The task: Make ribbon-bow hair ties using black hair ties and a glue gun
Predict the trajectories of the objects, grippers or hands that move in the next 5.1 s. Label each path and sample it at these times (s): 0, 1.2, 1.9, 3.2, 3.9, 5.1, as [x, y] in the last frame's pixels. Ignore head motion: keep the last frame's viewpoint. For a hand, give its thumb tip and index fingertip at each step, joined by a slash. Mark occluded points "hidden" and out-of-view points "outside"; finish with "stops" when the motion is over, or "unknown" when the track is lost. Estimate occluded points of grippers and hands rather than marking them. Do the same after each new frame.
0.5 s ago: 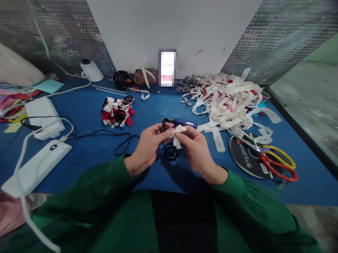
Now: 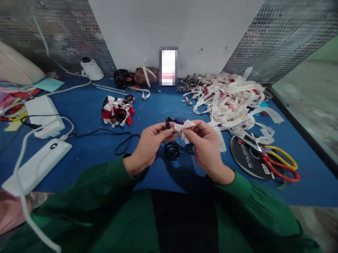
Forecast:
white ribbon bow hair tie: [182, 128] [178, 130] [178, 130] [180, 136] [180, 138] [181, 135]
left hand: [177, 130]/[177, 125] [181, 137]/[184, 131] [177, 139]/[182, 133] [178, 137]/[177, 141] [180, 138]/[176, 145] [177, 131]/[174, 133]
right hand: [183, 129]/[186, 128] [187, 134]/[177, 133] [186, 134]/[177, 133] [185, 130]/[185, 134] [182, 131]/[181, 131] [178, 133]/[180, 136]

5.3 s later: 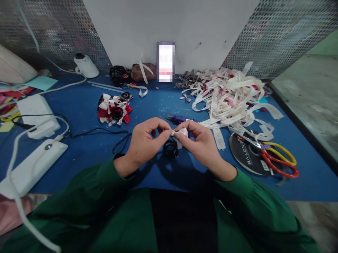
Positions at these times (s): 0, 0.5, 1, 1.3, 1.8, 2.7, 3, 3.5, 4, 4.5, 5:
white ribbon bow hair tie: [178, 133] [177, 134] [177, 131] [177, 132] [177, 132] [177, 134] [177, 134] [176, 134] [175, 134] [176, 135] [144, 100]
left hand: [172, 130]/[171, 134] [173, 130]/[170, 133] [178, 129]/[174, 131] [177, 131]/[173, 131] [178, 133]/[174, 133] [178, 134]/[174, 135] [178, 134]/[174, 135] [177, 134]/[173, 135] [175, 134]/[171, 137] [176, 135]/[174, 137] [141, 103]/[139, 103]
right hand: [176, 133]/[178, 134] [175, 135]/[176, 136] [176, 132]/[178, 132] [182, 124]/[180, 133] [176, 130]/[179, 134] [176, 132]/[180, 137] [176, 132]/[179, 136] [175, 131]/[179, 137] [174, 131]/[178, 137] [175, 130]/[178, 136] [186, 120]/[183, 117]

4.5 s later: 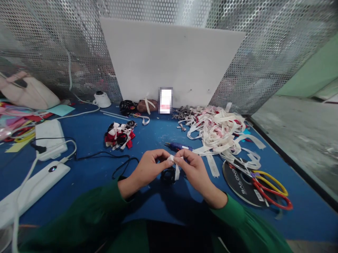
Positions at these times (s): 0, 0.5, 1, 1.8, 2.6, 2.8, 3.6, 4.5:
white ribbon bow hair tie: [174, 160] [149, 129] [132, 126] hidden hidden hidden hidden hidden
bunch of black hair ties: [168, 176] [168, 176] [168, 176] [170, 176] [169, 172] [168, 170] [169, 172] [176, 184]
blue glue gun: [180, 147] [180, 147] [180, 147] [181, 149] [193, 136] [196, 144] [184, 153] [176, 158]
left hand: [175, 161]/[172, 163] [146, 132]/[144, 131] [129, 133]/[132, 130] [171, 173]/[169, 171] [178, 164]/[173, 166] [177, 162]/[172, 164] [183, 172]/[176, 172] [177, 180]/[171, 178]
right hand: [174, 156]/[176, 162] [182, 148]/[181, 145] [185, 145]/[184, 143] [179, 151]/[189, 157] [191, 144]/[192, 145] [189, 149]/[187, 149] [174, 162]/[175, 159] [185, 135]/[186, 135]

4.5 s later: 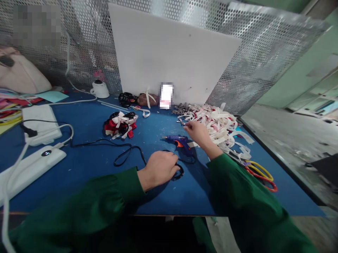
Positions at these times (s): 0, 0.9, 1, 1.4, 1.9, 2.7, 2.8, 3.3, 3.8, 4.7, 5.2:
gray ribbon bow: [183, 124] [173, 136] [176, 137] [177, 144] [175, 143] [179, 145] [179, 145] [182, 145] [180, 150] [179, 150] [180, 141]
left hand: [179, 167]/[172, 166] [170, 132]/[166, 131] [172, 134]/[167, 135] [174, 141]/[173, 140] [171, 141]/[173, 140] [180, 143]/[178, 145] [180, 144]/[179, 148] [179, 144]/[178, 149] [182, 147]/[179, 149] [183, 152]/[180, 153] [178, 141]/[175, 143]
right hand: [185, 128]/[185, 128] [181, 137]/[181, 139] [183, 139]/[182, 142] [181, 144]/[179, 144] [180, 145]/[181, 145] [182, 143]/[181, 145] [182, 143]/[181, 146] [186, 139]/[186, 144] [182, 145]/[182, 148] [181, 145]/[181, 149] [187, 139]/[188, 144]

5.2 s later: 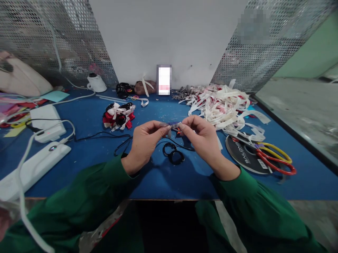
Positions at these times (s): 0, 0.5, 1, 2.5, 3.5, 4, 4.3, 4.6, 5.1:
gray ribbon bow: [174, 127] [174, 127] [175, 130] [175, 129] [174, 133] [173, 134] [172, 136] [172, 138] [176, 134]
left hand: [171, 127]/[169, 129] [172, 128]/[170, 129] [176, 131]/[174, 129] [170, 123]/[169, 128] [172, 129]/[171, 132] [171, 130]/[170, 124] [172, 132]/[168, 124] [174, 133]/[172, 126] [179, 134]/[172, 136]
right hand: [181, 124]/[184, 129] [179, 126]/[180, 130] [176, 129]/[178, 133] [178, 127]/[181, 133] [178, 129]/[177, 133] [176, 130]/[176, 133] [172, 135]/[173, 135] [169, 136]/[171, 135] [175, 132]/[177, 133]

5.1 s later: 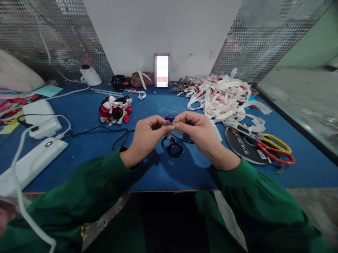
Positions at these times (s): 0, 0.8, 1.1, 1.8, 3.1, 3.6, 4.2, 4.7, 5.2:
gray ribbon bow: [174, 126] [173, 130] [172, 129] [173, 130] [173, 121] [167, 121] [170, 120] [172, 122] [173, 122]
left hand: [177, 126]/[169, 129] [178, 131]/[174, 135] [178, 133]/[169, 139] [175, 123]/[172, 137] [173, 124]/[168, 131] [170, 122]/[168, 124] [171, 122]/[170, 121] [175, 129]/[174, 119] [176, 130]/[174, 120]
right hand: [173, 124]/[175, 126] [173, 123]/[171, 128] [172, 125]/[171, 130] [173, 121]/[175, 124] [179, 113]/[180, 119] [171, 124]/[176, 131] [175, 121]/[178, 128] [179, 121]/[180, 127] [180, 120]/[180, 126]

